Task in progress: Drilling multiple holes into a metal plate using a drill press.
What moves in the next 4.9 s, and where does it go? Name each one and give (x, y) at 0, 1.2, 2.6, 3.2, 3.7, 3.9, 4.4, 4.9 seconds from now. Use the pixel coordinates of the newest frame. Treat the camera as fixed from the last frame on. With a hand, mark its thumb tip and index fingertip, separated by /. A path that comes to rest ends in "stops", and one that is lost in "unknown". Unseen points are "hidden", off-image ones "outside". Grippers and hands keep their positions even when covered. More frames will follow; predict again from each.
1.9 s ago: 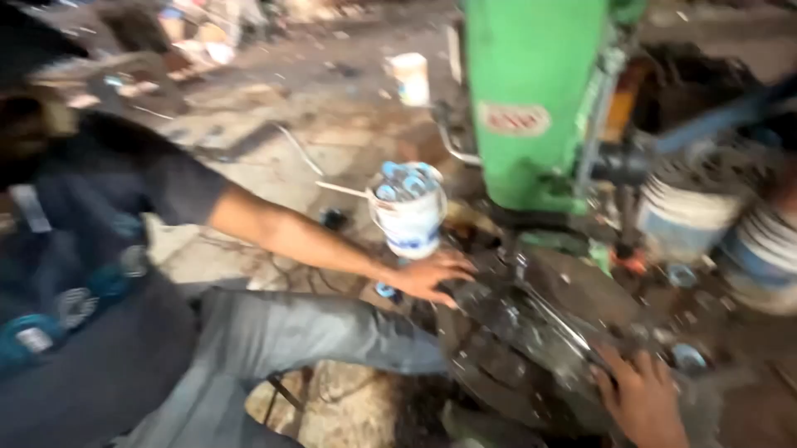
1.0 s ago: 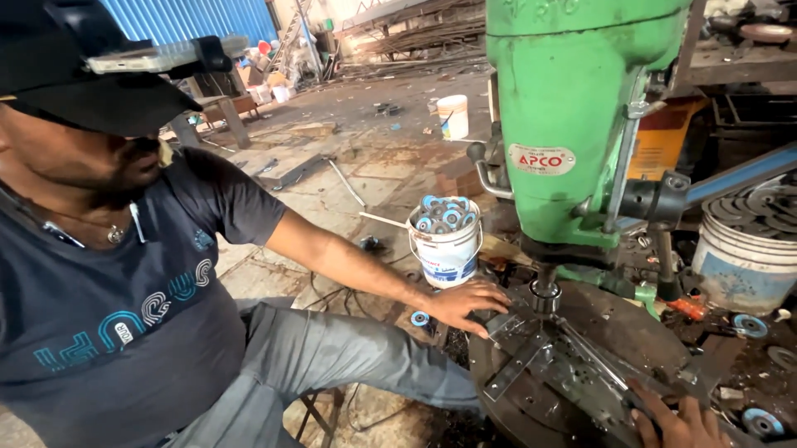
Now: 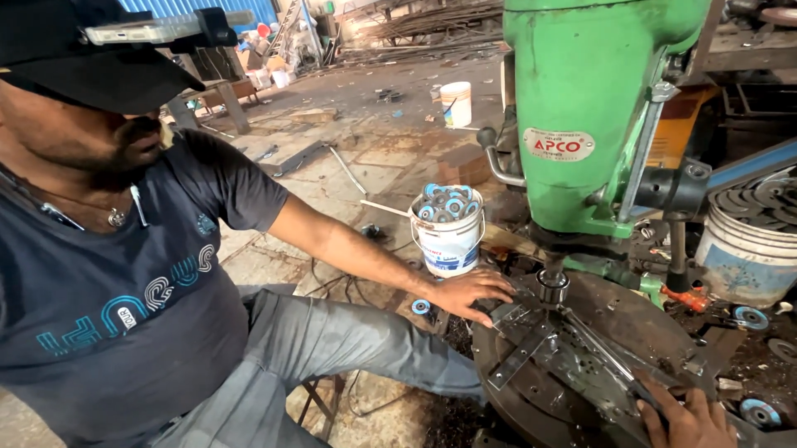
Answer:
narrow dark metal bar: (522, 356) (522, 356) (520, 335) (538, 326) (540, 327) (538, 323) stops
left hand: (489, 328)/(513, 300) (445, 347)/(463, 345) (495, 340)/(495, 324) (517, 329)/(527, 314) (515, 324)/(521, 309) (510, 319)/(516, 305) (507, 313)/(518, 299) (506, 315)/(518, 294)

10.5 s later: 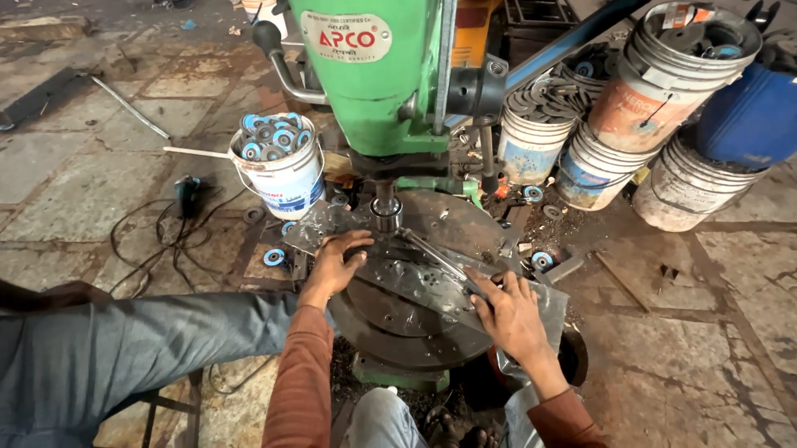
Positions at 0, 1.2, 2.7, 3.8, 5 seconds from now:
ratchet wrench with black grip: (446, 263) (501, 263) (506, 251) (511, 268) (511, 274)
right hand: (474, 300)/(472, 269) (536, 292)/(537, 268) (551, 273)/(536, 242) (542, 302)/(547, 277) (543, 306)/(548, 281)

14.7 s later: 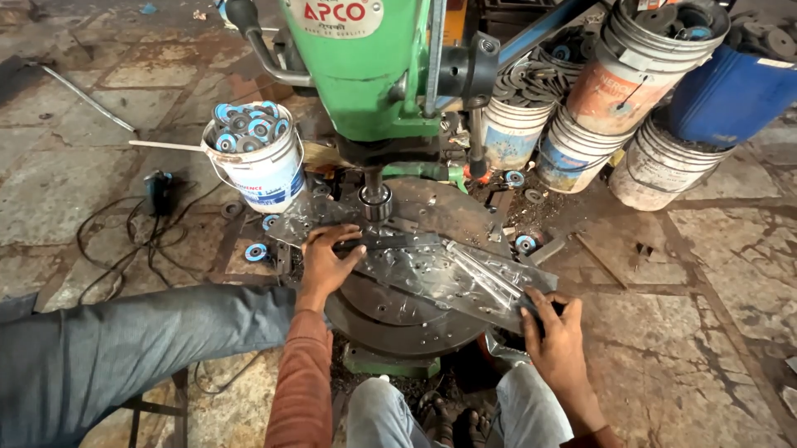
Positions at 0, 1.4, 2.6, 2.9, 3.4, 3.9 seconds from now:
ratchet wrench with black grip: (491, 273) (479, 225) stops
left hand: (362, 250)/(357, 230) (358, 250)/(357, 228) (361, 250)/(361, 230) (363, 254)/(362, 231) (330, 253)/(338, 229) (329, 255)/(337, 229)
right hand: (525, 313)/(531, 288) (497, 251)/(501, 232) (502, 250)/(509, 231) stops

